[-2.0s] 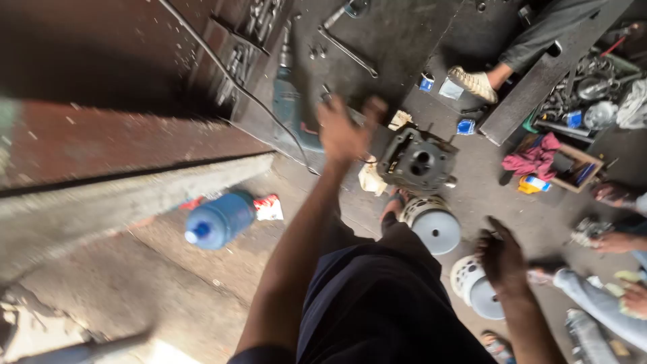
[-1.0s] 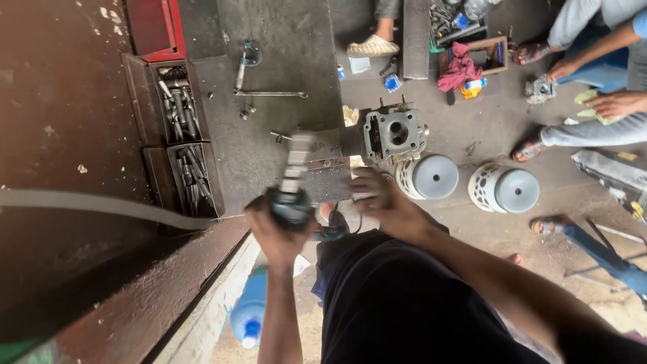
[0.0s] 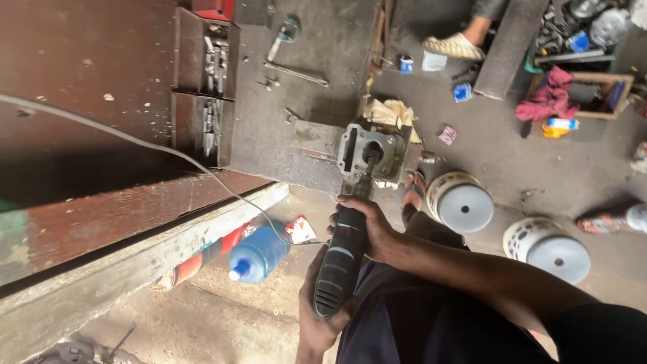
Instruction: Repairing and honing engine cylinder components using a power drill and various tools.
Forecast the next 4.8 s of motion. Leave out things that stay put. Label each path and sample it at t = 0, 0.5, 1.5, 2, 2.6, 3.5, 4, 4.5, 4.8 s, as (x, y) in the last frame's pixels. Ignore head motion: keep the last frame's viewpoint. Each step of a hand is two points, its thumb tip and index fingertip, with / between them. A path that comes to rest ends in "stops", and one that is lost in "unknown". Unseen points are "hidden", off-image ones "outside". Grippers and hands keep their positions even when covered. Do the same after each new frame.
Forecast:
dark teal corded power drill: (344, 248) (337, 248) (332, 252) (332, 241) (333, 243) (333, 241) (341, 239) (333, 238) (331, 238)
left hand: (352, 305)/(324, 247) (347, 296)/(320, 244) (344, 304)/(310, 253) (339, 290)/(316, 240) (336, 286)/(318, 245) (340, 290)/(316, 245) (349, 282)/(324, 237) (340, 282)/(317, 234) (336, 283)/(316, 235)
right hand: (342, 198)/(337, 207) (338, 198)/(325, 205) (324, 193)/(308, 202) (336, 192)/(326, 208) (340, 195)/(328, 206) (336, 193)/(326, 202) (347, 192)/(334, 202) stops

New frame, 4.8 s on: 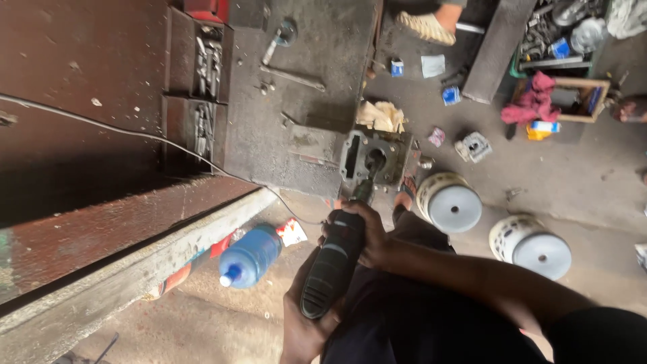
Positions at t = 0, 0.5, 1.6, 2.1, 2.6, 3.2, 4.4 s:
dark teal corded power drill: (337, 253) (336, 253) (319, 236) (317, 235) (335, 253) (333, 250) (366, 207)
left hand: (344, 301)/(321, 250) (339, 301)/(322, 248) (311, 289)/(311, 264) (313, 286)/(310, 247) (338, 303)/(319, 247) (336, 298)/(314, 246) (440, 241)/(425, 209)
right hand: (347, 202)/(332, 214) (348, 205)/(331, 219) (340, 190)/(319, 206) (341, 190)/(317, 203) (347, 200)/(338, 211) (341, 200)/(330, 211) (391, 163)/(379, 179)

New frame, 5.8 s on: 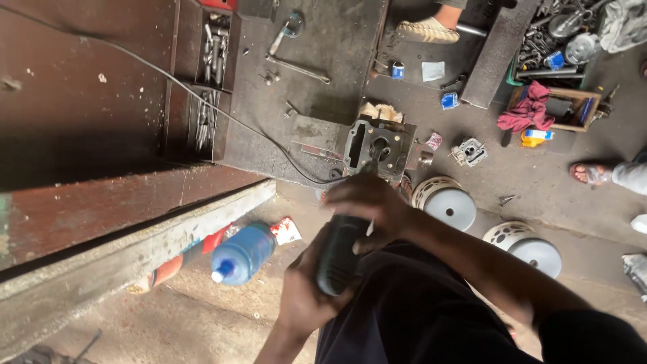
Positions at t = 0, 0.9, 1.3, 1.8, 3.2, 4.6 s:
dark teal corded power drill: (344, 241) (416, 133) (320, 180) (438, 132) (328, 247) (339, 249)
left hand: (356, 282)/(327, 223) (419, 185)/(396, 161) (341, 217)/(331, 167) (428, 177)/(392, 162) (338, 286)/(323, 236) (347, 282)/(323, 236)
right hand: (351, 251)/(334, 209) (389, 154)/(391, 121) (351, 175)/(341, 144) (375, 150)/(359, 124) (330, 267)/(326, 220) (341, 239)/(336, 223)

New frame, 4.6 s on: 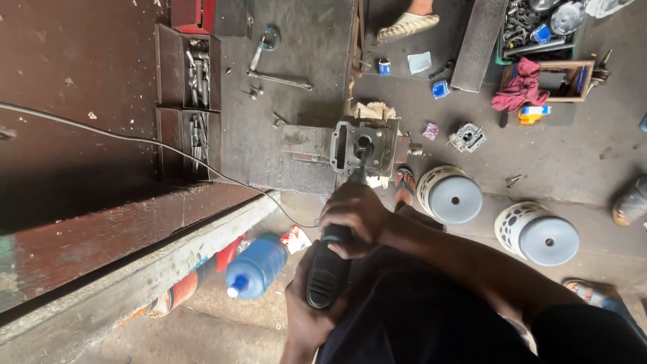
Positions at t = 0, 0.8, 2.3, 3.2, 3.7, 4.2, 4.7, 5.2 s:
dark teal corded power drill: (333, 255) (329, 244) (334, 240) (332, 242) (327, 248) (326, 253) (319, 258) (324, 229)
left hand: (344, 286)/(317, 243) (343, 279)/(308, 236) (348, 279)/(311, 232) (347, 279)/(310, 233) (341, 285)/(310, 240) (338, 284)/(311, 239) (330, 287)/(310, 240) (340, 260)/(317, 212)
right hand: (333, 245)/(327, 229) (326, 246)/(319, 224) (333, 231)/(324, 218) (333, 235)/(323, 220) (328, 241)/(320, 226) (325, 243)/(321, 228) (318, 244)/(316, 230) (327, 213)/(323, 204)

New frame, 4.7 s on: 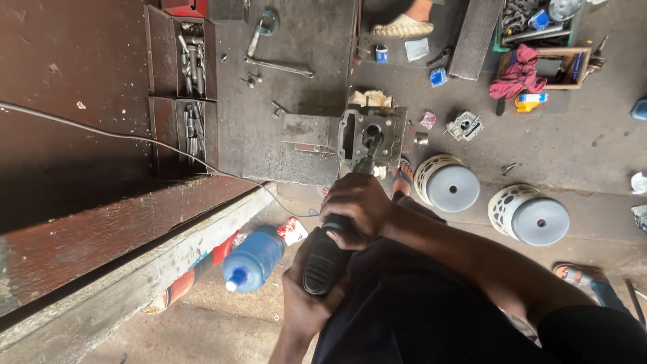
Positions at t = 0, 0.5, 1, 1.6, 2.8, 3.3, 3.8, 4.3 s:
dark teal corded power drill: (332, 248) (338, 218) (391, 211) (282, 178) (388, 257) (374, 246) (402, 237) (416, 230)
left hand: (343, 277)/(321, 230) (356, 249)/(330, 201) (411, 234)/(410, 195) (301, 202)/(282, 171) (414, 270)/(370, 247) (397, 266)/(365, 244) (416, 253)/(398, 227) (441, 245)/(397, 225)
right hand: (330, 233)/(327, 219) (341, 201)/(335, 193) (416, 204)/(380, 185) (295, 120)/(301, 132) (371, 249)/(372, 228) (350, 223)/(359, 213) (404, 224)/(385, 214) (402, 222)/(393, 215)

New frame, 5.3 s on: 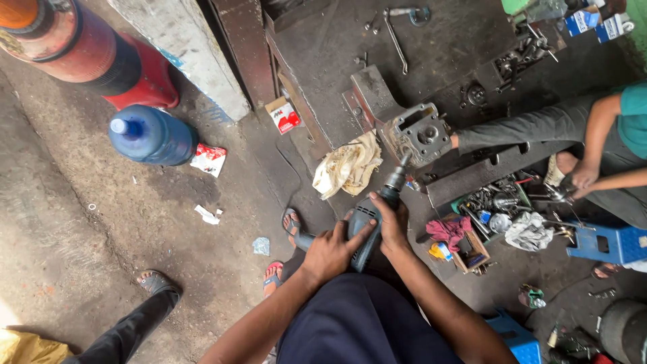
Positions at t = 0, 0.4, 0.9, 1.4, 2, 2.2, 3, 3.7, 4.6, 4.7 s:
dark teal corded power drill: (366, 224) (367, 221) (330, 179) (349, 198) (373, 218) (371, 221) (380, 218) (382, 212) (352, 226) (355, 222)
left hand: (349, 246)/(373, 221) (344, 263)/(367, 209) (327, 196)/(325, 192) (335, 209)/(351, 212) (359, 230)/(379, 231) (361, 235)/(379, 235) (364, 264)/(380, 220) (358, 251)/(376, 202) (336, 264)/(340, 218) (340, 262)/(341, 216)
right hand: (374, 195)/(375, 195) (381, 179)/(373, 183) (371, 141)/(352, 150) (371, 159)/(364, 166) (385, 178)/(381, 185) (384, 182)/(379, 187) (403, 187)/(396, 183) (409, 167)/(400, 169) (381, 166)/(377, 174) (384, 162)/(379, 172)

